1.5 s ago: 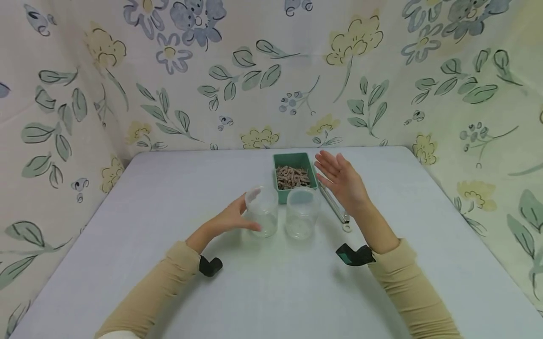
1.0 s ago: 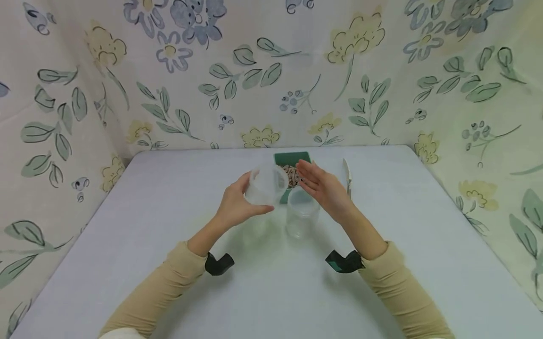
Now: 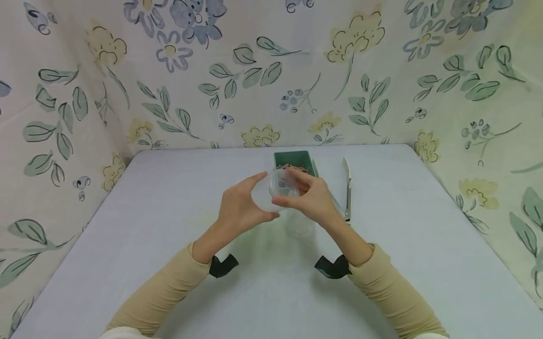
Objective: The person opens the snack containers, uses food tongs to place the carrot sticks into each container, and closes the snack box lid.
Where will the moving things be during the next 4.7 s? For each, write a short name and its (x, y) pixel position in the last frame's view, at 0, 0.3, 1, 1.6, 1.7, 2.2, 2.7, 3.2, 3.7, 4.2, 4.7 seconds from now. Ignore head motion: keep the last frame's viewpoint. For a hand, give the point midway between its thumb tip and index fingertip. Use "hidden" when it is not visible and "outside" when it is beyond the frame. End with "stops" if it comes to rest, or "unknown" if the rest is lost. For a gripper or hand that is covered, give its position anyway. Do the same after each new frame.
clear plastic jar: (270, 192) (270, 194) (275, 223) (270, 202) (270, 207) (272, 259) (257, 213) (266, 209) stops
clear round plastic lid: (283, 186) (283, 189) (284, 207) (278, 190) (279, 191) (295, 187) (295, 220) (269, 258) (271, 256) stops
clear plastic jar: (301, 221) (301, 221) (301, 221) (301, 221) (301, 221) (301, 221) (301, 221) (301, 221) (301, 221) (301, 221) (307, 210)
left hand: (272, 195) (272, 198) (278, 222) (274, 203) (274, 209) (274, 243) (257, 203) (265, 204) stops
right hand: (280, 183) (280, 187) (281, 202) (277, 187) (277, 190) (296, 190) (288, 225) (266, 256) (271, 258) (273, 245) (302, 196)

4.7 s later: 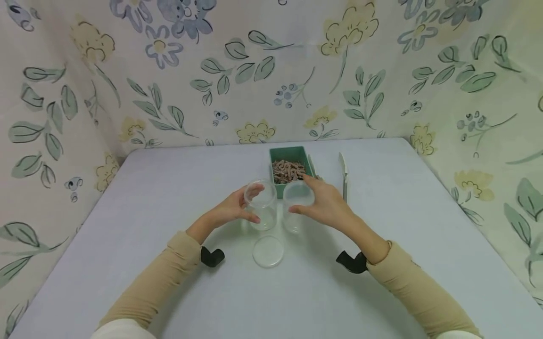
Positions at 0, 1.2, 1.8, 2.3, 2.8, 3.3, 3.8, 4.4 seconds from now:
clear plastic jar: (298, 208) (271, 257) (260, 185) (267, 192) (269, 230) (261, 200) (273, 215) (307, 226)
clear round plastic lid: (299, 194) (303, 228) (283, 171) (290, 185) (294, 214) (280, 180) (293, 192) (329, 185)
left hand: (260, 203) (277, 249) (257, 191) (263, 197) (267, 233) (259, 207) (272, 220) (306, 224)
right hand: (297, 192) (305, 226) (299, 174) (290, 184) (289, 214) (306, 173) (289, 187) (325, 181)

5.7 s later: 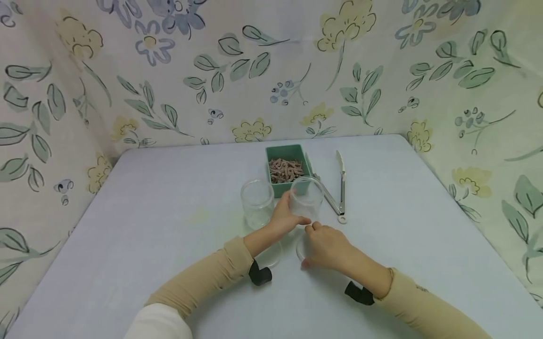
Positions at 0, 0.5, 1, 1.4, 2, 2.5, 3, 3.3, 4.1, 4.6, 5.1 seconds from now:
clear plastic jar: (259, 204) (259, 204) (259, 204) (259, 204) (256, 208) (241, 201) (235, 203) (233, 201) (241, 196) (244, 194) hidden
metal food tongs with white tips: (333, 189) (333, 189) (333, 189) (331, 188) (337, 179) (334, 157) (324, 161) (322, 161) (310, 158) stops
left hand: (303, 206) (300, 210) (280, 240) (237, 223) (261, 204) (247, 197) (241, 199) (235, 196) (243, 198) (246, 196) unknown
right hand: (305, 251) (316, 235) (336, 169) (333, 176) (342, 173) (335, 157) (322, 162) (319, 159) (301, 163) (301, 165) (302, 169)

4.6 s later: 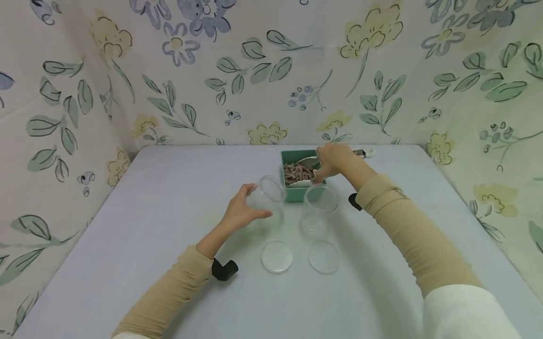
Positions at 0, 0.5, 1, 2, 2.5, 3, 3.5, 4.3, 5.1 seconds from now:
clear plastic jar: (265, 198) hidden hidden (266, 194) (265, 190) (264, 185) (265, 171) (276, 170) (271, 176)
metal food tongs with white tips: (327, 166) (328, 168) (327, 168) (329, 167) (332, 165) (337, 161) (343, 154) (331, 153) (329, 146)
bunch of brownish snack sticks: hidden (297, 173) (296, 173) (297, 168) (297, 169) (302, 162) (302, 150) (288, 162) (270, 180)
right hand: (318, 171) (318, 174) (318, 173) (325, 173) (326, 173) (333, 166) (338, 158) (324, 158) (322, 152)

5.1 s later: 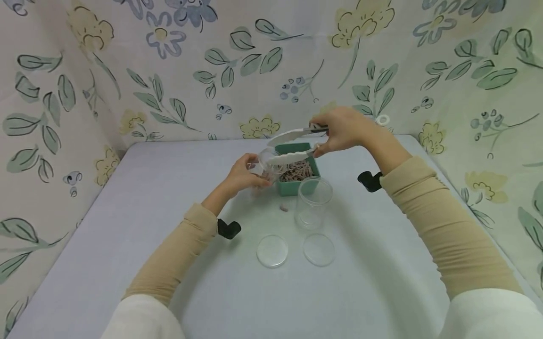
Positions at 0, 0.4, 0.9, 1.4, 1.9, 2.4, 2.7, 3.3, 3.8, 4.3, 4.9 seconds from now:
clear plastic jar: (264, 170) (258, 181) (260, 179) (260, 180) (262, 179) (262, 178) (261, 178) (262, 177) stops
metal food tongs with white tips: (322, 139) (339, 139) (322, 147) (323, 149) (334, 149) (321, 155) (315, 157) (321, 156) (332, 147) (327, 135) (308, 130)
bunch of brownish snack sticks: (263, 175) (256, 192) (259, 188) (258, 188) (261, 188) (261, 189) (260, 189) (260, 188) (260, 187) (260, 178) (262, 185)
bunch of brownish snack sticks: hidden hidden hidden hidden hidden hidden (292, 168) (292, 164) (291, 152) (276, 142) (263, 174)
left hand: (264, 170) (256, 178) (259, 177) (259, 179) (261, 177) (261, 176) (261, 176) (260, 176) (260, 173) (262, 168) (259, 169)
right hand: (315, 145) (329, 143) (321, 154) (317, 156) (322, 158) (311, 156) (307, 161) (316, 162) (329, 152) (319, 141) (299, 135)

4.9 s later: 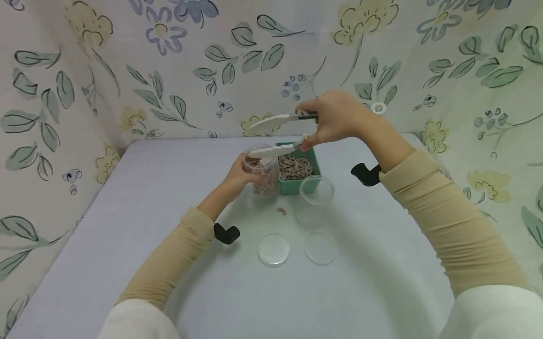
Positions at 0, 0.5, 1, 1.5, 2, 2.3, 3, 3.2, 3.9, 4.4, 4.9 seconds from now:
clear plastic jar: (264, 172) (248, 182) stops
clear plastic jar: (314, 202) (314, 202) (314, 202) (314, 202) (303, 206) (301, 208) (301, 206) (301, 204) (298, 199) (299, 193) (295, 191)
metal food tongs with white tips: (311, 128) (332, 125) (346, 128) (350, 134) (321, 145) (323, 153) (323, 163) (323, 162) (338, 147) (344, 146) (343, 162)
bunch of brownish snack sticks: (264, 184) (249, 195) stops
bunch of brownish snack sticks: (264, 172) (250, 189) stops
bunch of brownish snack sticks: hidden hidden hidden hidden hidden (295, 168) (292, 166) (293, 165) (298, 150) (294, 137) (292, 162)
left hand: (260, 167) (245, 176) (244, 164) (311, 200) (301, 201) (301, 204) (300, 202) (300, 200) (298, 191) (297, 182) (296, 179)
right hand: (301, 133) (322, 128) (337, 132) (338, 135) (315, 149) (317, 156) (315, 164) (318, 167) (331, 152) (335, 149) (338, 165)

